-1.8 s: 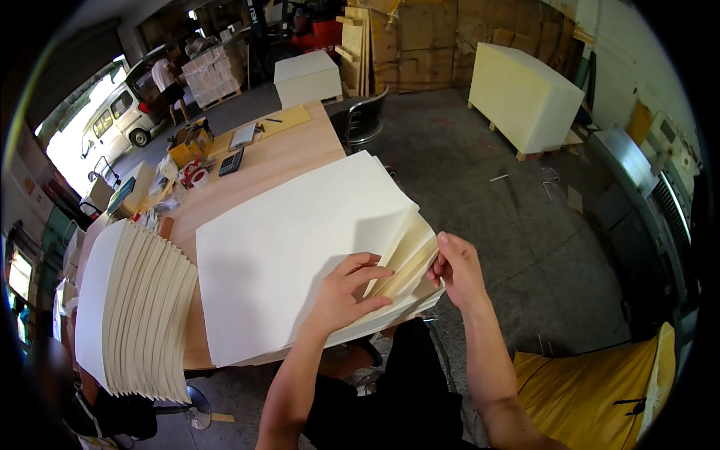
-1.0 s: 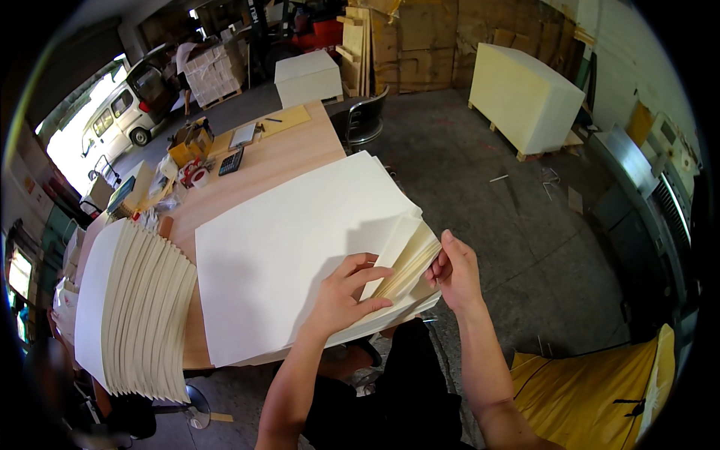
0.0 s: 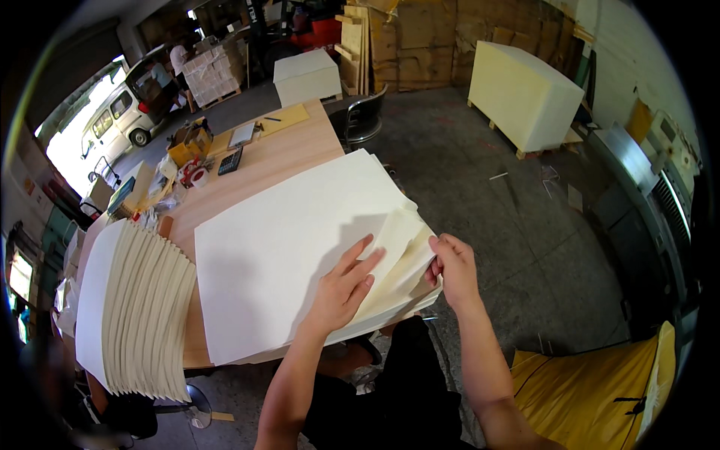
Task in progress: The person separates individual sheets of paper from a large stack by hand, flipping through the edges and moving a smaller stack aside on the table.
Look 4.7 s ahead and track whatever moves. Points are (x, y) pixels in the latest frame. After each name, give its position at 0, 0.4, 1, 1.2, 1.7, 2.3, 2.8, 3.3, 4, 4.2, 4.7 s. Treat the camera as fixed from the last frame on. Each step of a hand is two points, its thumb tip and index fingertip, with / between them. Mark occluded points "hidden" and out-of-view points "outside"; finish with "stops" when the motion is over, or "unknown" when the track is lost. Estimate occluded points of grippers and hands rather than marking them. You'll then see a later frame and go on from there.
left hand: (380, 283)/(386, 260) (389, 304)/(388, 272) (388, 295)/(390, 274) (390, 301)/(390, 274) (391, 306)/(403, 274) (392, 291)/(399, 260) (380, 285)/(394, 270) (393, 300)/(398, 270) (396, 302)/(398, 274) (395, 302)/(397, 271) (385, 282)/(397, 266)
right hand: (431, 237)/(441, 264) (431, 233)/(439, 258) (432, 234)/(441, 258) (440, 238)/(446, 262) (404, 308)/(401, 291) (441, 278)/(460, 282) (420, 245)/(433, 263) (425, 239)/(437, 261) (429, 236)/(437, 260) (429, 238)/(437, 262) (426, 242)/(437, 265)

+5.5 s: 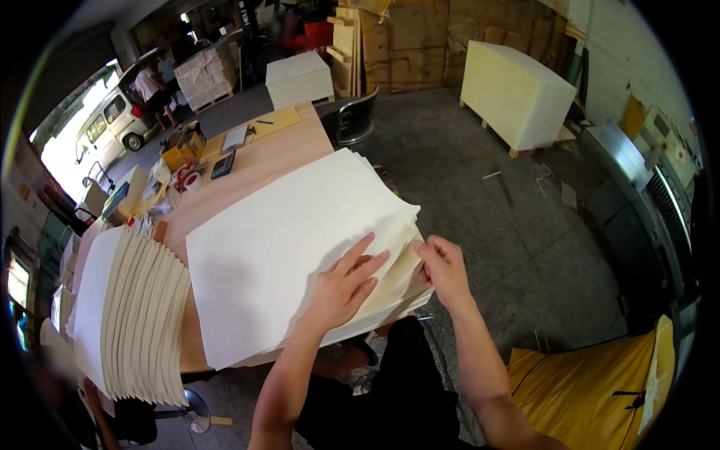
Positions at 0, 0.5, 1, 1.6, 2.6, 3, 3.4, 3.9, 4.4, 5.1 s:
left hand: (377, 284)/(390, 267) (387, 301)/(390, 273) (387, 298)/(392, 261) (384, 286)/(385, 251) (390, 303)/(397, 272) (380, 284)/(398, 269) (391, 302)/(398, 273) (385, 294)/(394, 274) (385, 289)/(395, 269) (390, 300)/(396, 274)
right hand: (419, 239)/(429, 264) (433, 261)/(438, 274) (404, 306)/(392, 290) (423, 266)/(443, 273) (430, 243)/(433, 267) (425, 246)/(430, 269) (428, 242)/(430, 265) (426, 240)/(432, 263) (429, 247)/(433, 269) (441, 251)/(442, 269)

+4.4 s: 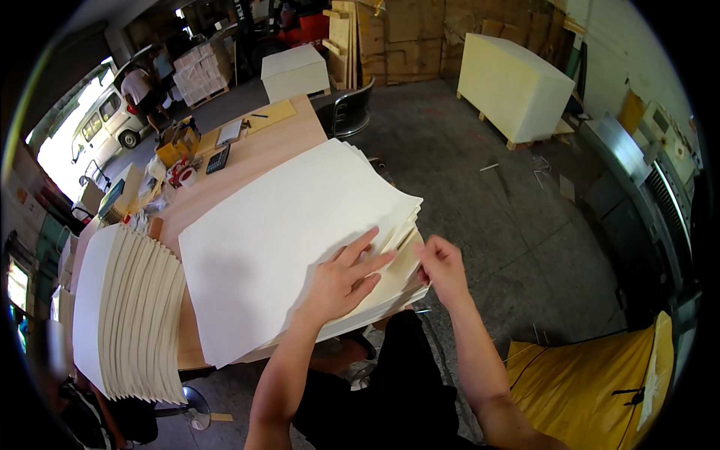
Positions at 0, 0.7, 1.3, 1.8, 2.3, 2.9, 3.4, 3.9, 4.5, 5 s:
batch of large white paper sheets: (292, 241) (293, 241) (299, 237) (296, 230) (291, 272) (291, 261) (123, 282) (99, 295) (98, 302) (84, 294)
left hand: (380, 282)/(390, 262) (385, 294)/(391, 267) (383, 299)/(396, 267) (252, 339)/(240, 319) (297, 392)/(264, 372) (257, 360)/(245, 332) (134, 390)/(128, 377) (98, 367)/(100, 360) (97, 375)/(100, 365) (222, 323)/(216, 310)
right hand: (424, 239)/(429, 261) (437, 243)/(438, 262) (388, 308)/(382, 288) (379, 309)/(375, 286) (396, 312)/(397, 272) (402, 258)/(389, 257) (166, 256)/(168, 243) (105, 270)/(114, 268) (149, 323)/(151, 322) (445, 253)/(441, 253)

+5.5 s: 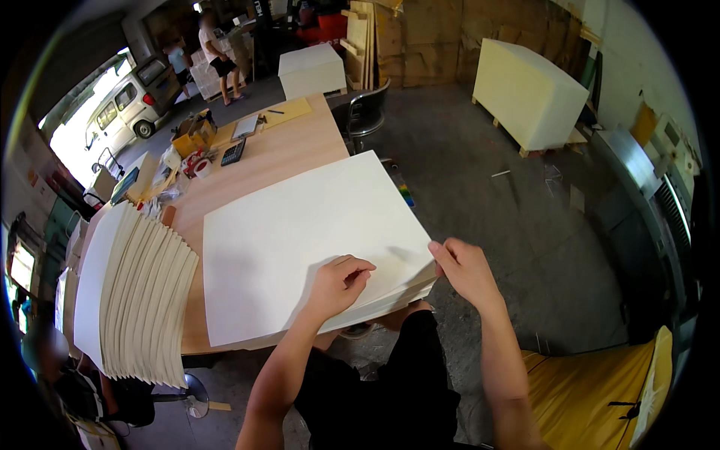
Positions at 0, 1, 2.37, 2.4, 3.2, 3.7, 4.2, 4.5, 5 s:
left hand: (366, 274)/(372, 268) (376, 284)/(375, 260) (383, 292)/(383, 264) (382, 292)/(382, 263) (385, 282)/(388, 256) (375, 272)/(385, 259) (385, 289)/(386, 262) (378, 275)/(386, 253) (382, 284)/(383, 257)
right hand: (428, 250)/(445, 265) (411, 234)/(422, 256) (425, 228)/(427, 252) (428, 231)/(430, 254) (431, 270)/(439, 271) (413, 238)/(423, 253) (421, 229)/(428, 252) (412, 233)/(421, 254) (419, 230)/(424, 254)

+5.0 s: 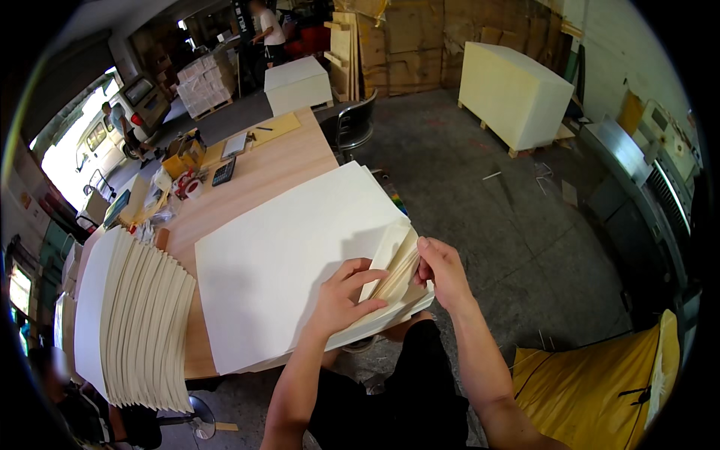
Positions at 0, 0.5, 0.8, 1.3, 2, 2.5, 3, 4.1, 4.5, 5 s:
left hand: (383, 299)/(382, 273) (385, 303)/(385, 278) (382, 294)/(384, 271) (384, 304)/(386, 276) (392, 295)/(396, 264) (381, 288)/(393, 275) (393, 306)/(396, 274) (386, 288)/(395, 272) (392, 301)/(396, 276) (392, 301)/(399, 277)
right hand: (416, 243)/(422, 266) (418, 241)/(424, 265) (414, 242)/(423, 265) (419, 284)/(427, 280) (438, 280)/(450, 282) (417, 250)/(427, 271) (423, 245)/(429, 270) stops

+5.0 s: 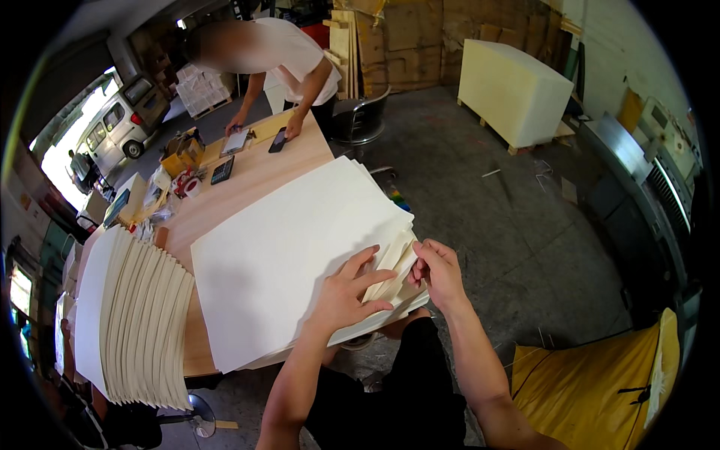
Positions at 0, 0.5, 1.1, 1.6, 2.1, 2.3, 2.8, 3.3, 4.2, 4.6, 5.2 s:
left hand: (387, 298)/(394, 274) (388, 301)/(396, 273) (389, 297)/(395, 265) (377, 283)/(394, 266) (383, 289)/(391, 272) (390, 302)/(393, 272) (382, 288)/(393, 269) (390, 302)/(395, 273) (390, 301)/(395, 274) (381, 286)/(392, 269) (390, 300)/(396, 273)
right hand: (417, 241)/(422, 265) (396, 306)/(390, 290) (424, 284)/(427, 278) (415, 249)/(424, 265) (415, 243)/(421, 266) (415, 242)/(420, 266) (412, 248)/(422, 271) (416, 244)/(421, 267) (416, 247)/(422, 268) (415, 248)/(423, 269) (426, 278)/(431, 281)

